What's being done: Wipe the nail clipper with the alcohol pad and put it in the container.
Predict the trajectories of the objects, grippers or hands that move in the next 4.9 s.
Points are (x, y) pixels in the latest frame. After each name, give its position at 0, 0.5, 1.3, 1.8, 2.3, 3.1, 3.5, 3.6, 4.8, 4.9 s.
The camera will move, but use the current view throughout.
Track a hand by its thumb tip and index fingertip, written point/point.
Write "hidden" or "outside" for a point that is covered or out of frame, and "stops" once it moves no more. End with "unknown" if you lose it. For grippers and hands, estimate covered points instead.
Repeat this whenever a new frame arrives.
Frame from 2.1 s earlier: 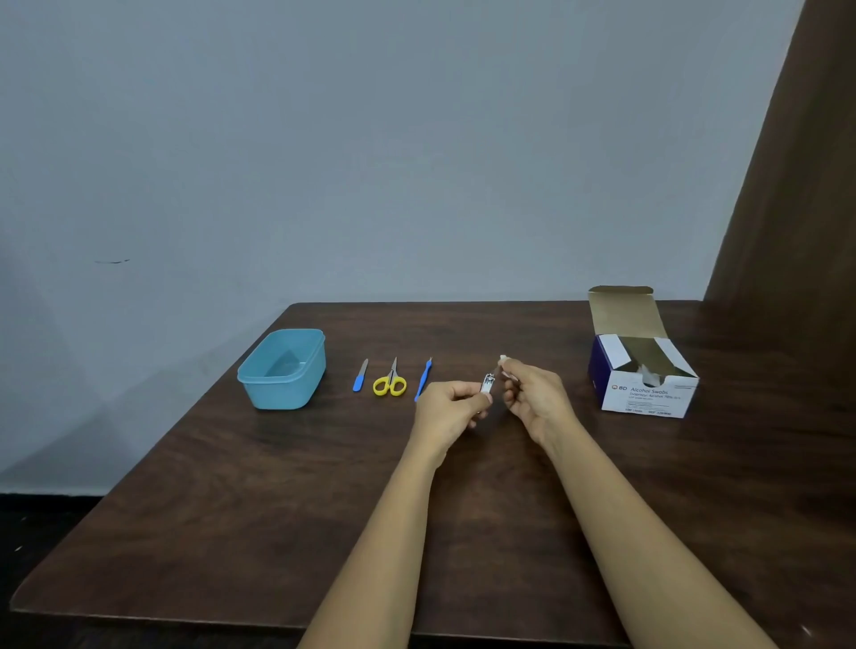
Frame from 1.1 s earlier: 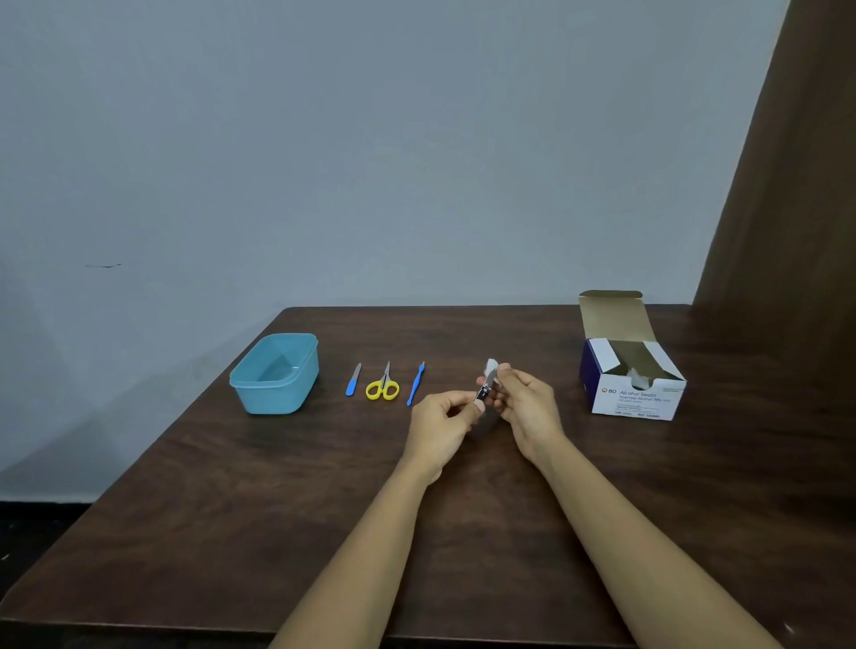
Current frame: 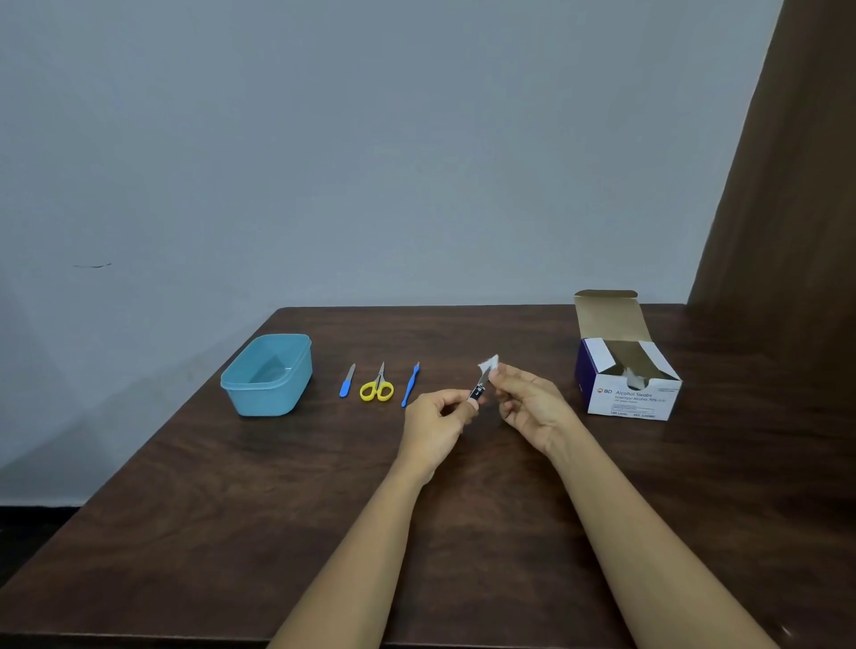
right hand: (485, 376)/(487, 368) (495, 368)/(488, 368) (485, 374)/(481, 377) (480, 387)/(478, 380) (484, 374)/(478, 375) (478, 385)/(482, 384) (474, 394)/(475, 386) (469, 390)/(473, 388) stops

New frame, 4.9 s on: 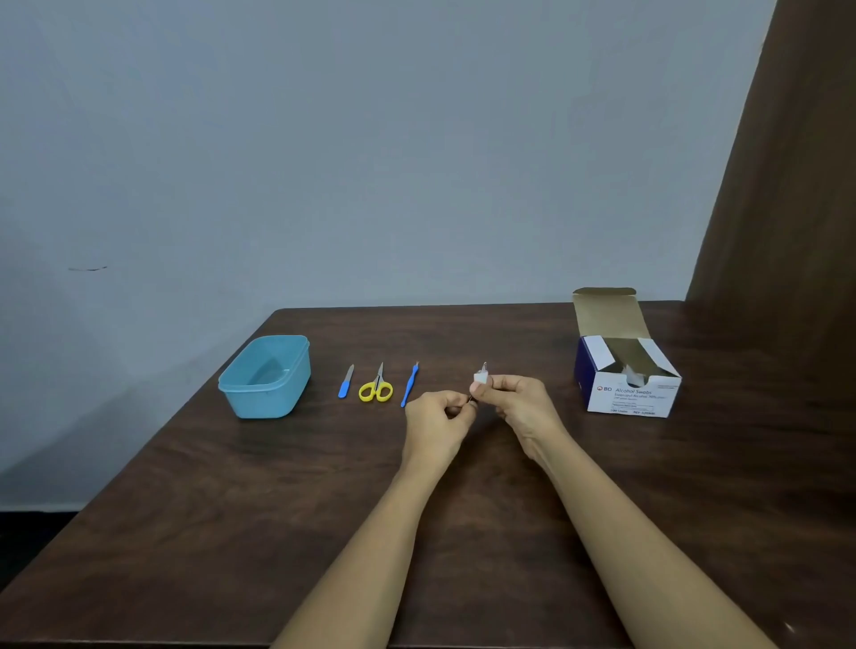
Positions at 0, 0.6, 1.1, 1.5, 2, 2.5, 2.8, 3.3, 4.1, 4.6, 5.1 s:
silver nail clipper: (472, 397) (490, 393) (490, 393) (493, 394) (494, 394) (482, 384) (465, 376) (474, 377) (474, 372) (482, 376) (486, 372)
white alcohol pad: (480, 377) (505, 369) (508, 366) (501, 368) (519, 362) (518, 365) (498, 376) (487, 389) (469, 378) (478, 386) (478, 382)
left hand: (473, 397)/(474, 402) (483, 400)/(486, 396) (483, 402)/(486, 400) (485, 402)/(487, 399) (485, 404)/(489, 401) (480, 394)/(485, 391) (472, 391)/(469, 384) (472, 394)/(471, 385) (467, 388)/(463, 392) (477, 395)/(484, 404) (479, 406)/(487, 415)
right hand: (469, 384)/(470, 384) (491, 367)/(487, 376) (490, 370)/(492, 374) (500, 362)/(493, 372) (499, 364)/(501, 376) (515, 362)/(508, 362) (495, 385)/(489, 381) (488, 386)/(491, 380) (471, 385)/(468, 376) (478, 376)/(472, 391) (474, 374)/(472, 391)

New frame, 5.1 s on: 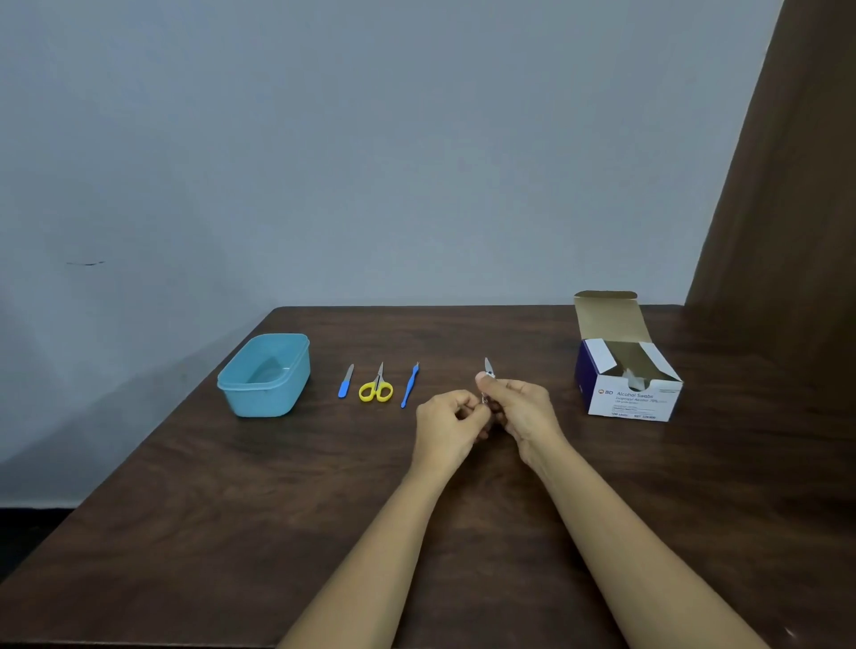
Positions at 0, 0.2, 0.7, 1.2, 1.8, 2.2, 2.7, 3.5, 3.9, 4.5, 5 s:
silver nail clipper: (488, 373) (487, 373) (474, 382) (478, 373) (485, 370) (479, 372) (479, 376) (479, 372) (470, 378) (480, 378) (478, 376)

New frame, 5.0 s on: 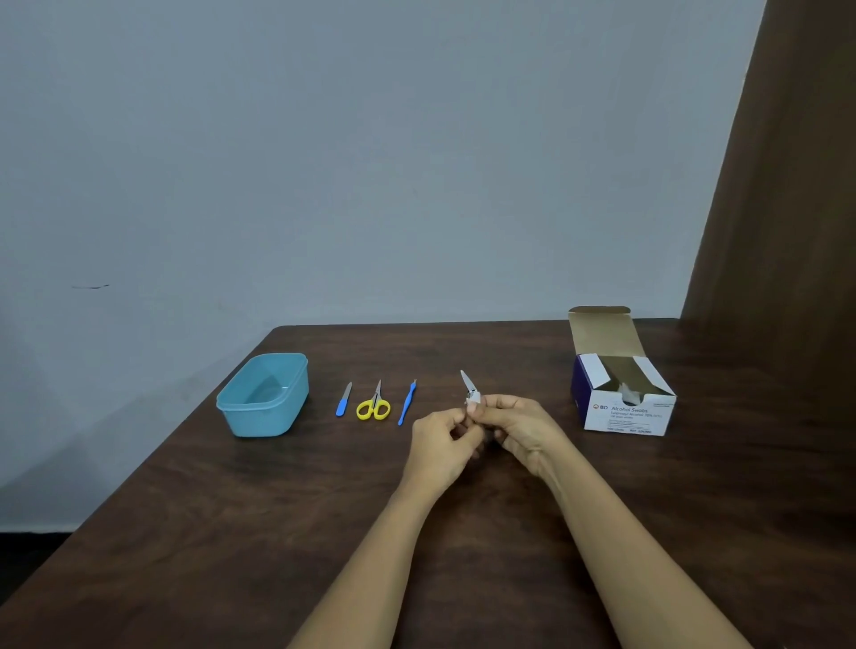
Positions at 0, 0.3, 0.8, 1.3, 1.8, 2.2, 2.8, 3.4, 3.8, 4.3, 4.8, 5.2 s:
silver nail clipper: (472, 393) (472, 393) (478, 385) (474, 384) (476, 382) (485, 391) (476, 388) (479, 388) (482, 387) (467, 390) (462, 393) (453, 389)
white alcohol pad: (473, 399) (475, 391) (478, 386) (483, 392) (471, 390) (477, 395) (470, 395) (476, 388) (474, 395) (466, 405) (460, 416) (458, 406)
left hand: (477, 426)/(482, 438) (473, 414)/(476, 435) (463, 404)/(466, 425) (463, 404)/(467, 423) (464, 407)/(469, 425) (471, 410)/(473, 429) (465, 404)/(468, 425) (470, 408)/(476, 426) (471, 407)/(478, 417) (463, 386)/(479, 394) (461, 390)/(479, 394) (456, 386)/(469, 389)
right hand: (463, 408)/(462, 405) (473, 399)/(463, 396) (476, 386)/(465, 395) (480, 399)/(475, 390) (474, 392)/(469, 388) (471, 393)/(468, 392) (471, 384)/(465, 392) (476, 384)/(463, 401) (469, 397)/(463, 396) (459, 397)/(452, 404) (451, 421)/(448, 417) (450, 403)/(450, 418)

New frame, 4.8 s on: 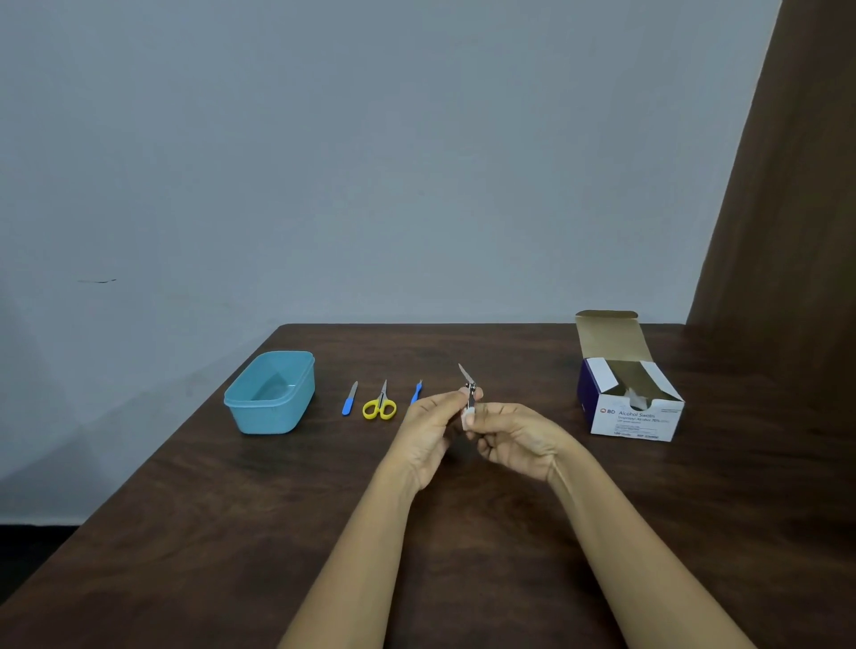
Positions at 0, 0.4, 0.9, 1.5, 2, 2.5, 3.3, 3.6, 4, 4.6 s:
silver nail clipper: (471, 395) (461, 390) (457, 390) (476, 417) (478, 419) (458, 399) (448, 394) (454, 395) stops
white alcohol pad: (468, 418) (466, 407) (465, 417) (487, 392) (494, 386) (480, 390) (460, 413) (477, 395) (461, 408) (463, 415)
left hand: (470, 391)/(487, 396) (464, 387)/(478, 390) (453, 381)/(468, 385) (487, 405)/(496, 414) (482, 406)/(496, 416) (456, 384)/(464, 391) (444, 382)/(457, 388) (450, 383)/(466, 386) (460, 387)/(474, 393) (455, 385)/(469, 385)
right hand: (459, 423)/(457, 418) (458, 405)/(458, 419) (459, 416)/(457, 424) (484, 391)/(477, 398) (487, 384)/(485, 391) (478, 390)/(474, 400) (458, 416)/(458, 414) (480, 393)/(475, 396) (462, 406)/(459, 405) (460, 412)/(454, 414)

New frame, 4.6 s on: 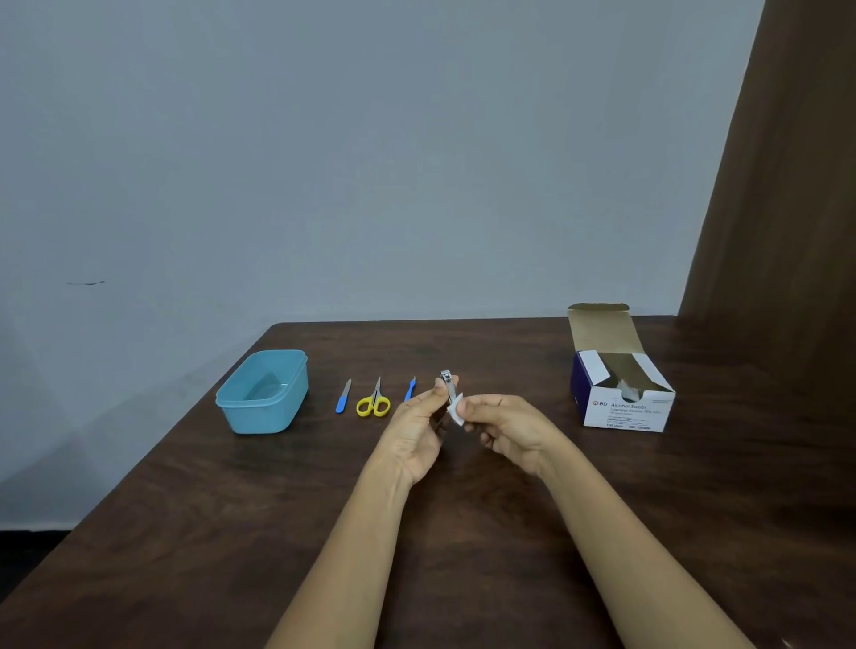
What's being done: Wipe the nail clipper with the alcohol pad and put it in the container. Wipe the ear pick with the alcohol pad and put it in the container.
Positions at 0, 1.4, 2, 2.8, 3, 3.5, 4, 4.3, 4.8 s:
white alcohol pad: (456, 411) (463, 389) (473, 388) (474, 386) (483, 386) (436, 388) (428, 394) stops
left hand: (448, 381)/(462, 381) (457, 388)/(456, 382) (459, 395)/(460, 394) (459, 390)/(468, 391) (439, 378)/(452, 381) (263, 322)/(261, 346) (264, 375)/(249, 368) (267, 375)/(257, 372) (270, 369)/(258, 362)
right hand: (453, 408)/(448, 410) (465, 388)/(461, 380) (474, 386)/(470, 384) (475, 383)/(473, 379) (486, 384)/(484, 382) (436, 376)/(439, 388) (427, 379)/(432, 392) stops

